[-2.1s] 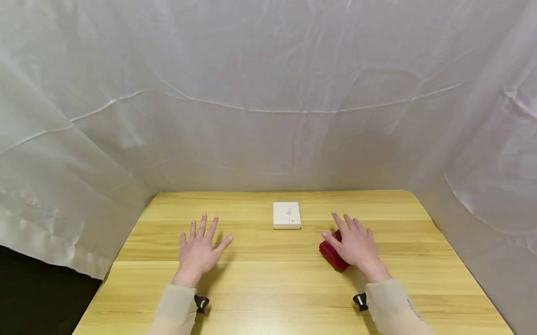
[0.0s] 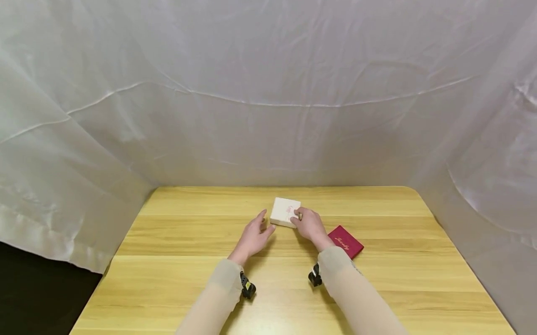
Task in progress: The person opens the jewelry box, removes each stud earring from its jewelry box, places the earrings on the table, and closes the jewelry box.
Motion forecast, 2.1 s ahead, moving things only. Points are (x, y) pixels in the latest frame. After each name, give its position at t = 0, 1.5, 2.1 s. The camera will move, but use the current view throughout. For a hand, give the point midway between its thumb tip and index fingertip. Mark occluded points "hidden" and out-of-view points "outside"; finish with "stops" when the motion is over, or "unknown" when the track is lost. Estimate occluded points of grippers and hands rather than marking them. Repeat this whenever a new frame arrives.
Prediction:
white jewelry box lid with pink print: (285, 211) (276, 234) (274, 251)
white jewelry box base with black insert: (285, 215) (276, 238) (274, 254)
left hand: (271, 217) (266, 229) (264, 244)
right hand: (294, 216) (287, 234) (288, 246)

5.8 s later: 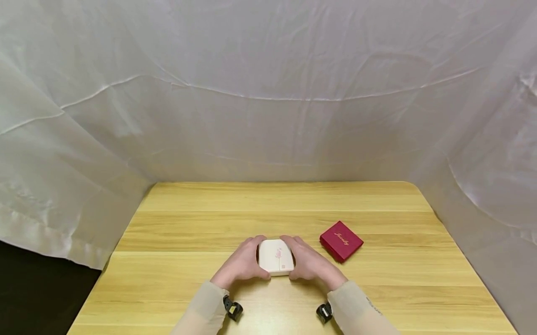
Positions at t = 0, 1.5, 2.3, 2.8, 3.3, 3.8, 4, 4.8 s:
white jewelry box lid with pink print: (275, 255) (274, 255) (275, 257) (276, 255) (276, 253) (270, 252) (263, 249) (233, 227)
left hand: (270, 259) (270, 260) (271, 260) (271, 257) (271, 253) (264, 252) (256, 249) (227, 232)

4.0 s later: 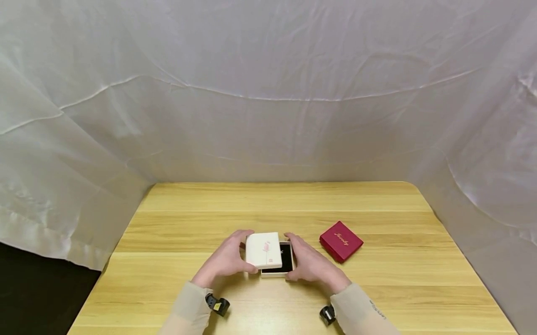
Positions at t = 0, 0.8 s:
white jewelry box lid with pink print: (263, 249) (233, 227)
left hand: (256, 250) (227, 232)

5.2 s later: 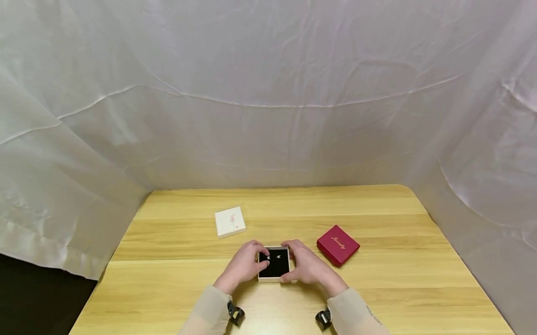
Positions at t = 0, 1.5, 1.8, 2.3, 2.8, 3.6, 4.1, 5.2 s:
small silver stud earring: (268, 258) (269, 263) (262, 260) (229, 254) (208, 247) (204, 243) hidden (203, 245)
left hand: (270, 260) (270, 264) (262, 260) (231, 254) (209, 248) (205, 241) (210, 238) (272, 256)

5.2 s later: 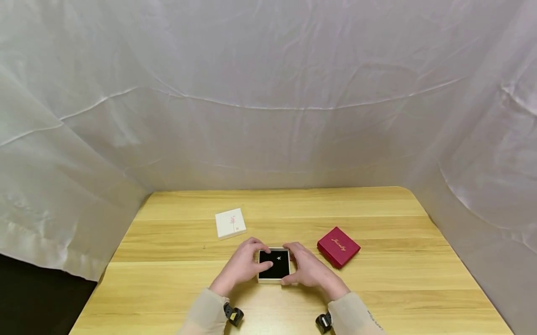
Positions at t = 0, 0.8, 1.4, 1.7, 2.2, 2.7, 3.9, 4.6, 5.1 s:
small silver stud earring: (279, 258) (279, 258) (278, 259) (278, 261) (277, 262) (276, 264) (233, 257) (201, 250) (199, 249)
left hand: (273, 258) (279, 260) (280, 261) (280, 262) (279, 262) (278, 265) (234, 255) (201, 249) (198, 248)

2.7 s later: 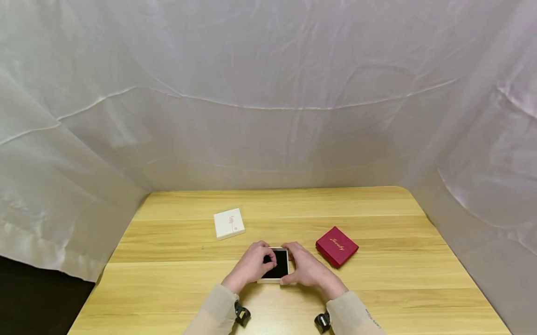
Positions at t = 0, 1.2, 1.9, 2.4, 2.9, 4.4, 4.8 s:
small silver stud earring: (275, 263) (232, 257) (199, 250) (198, 249) (198, 249) hidden hidden
left hand: (277, 265) (233, 255) (200, 249) (197, 249) (197, 249) (221, 224) (228, 225)

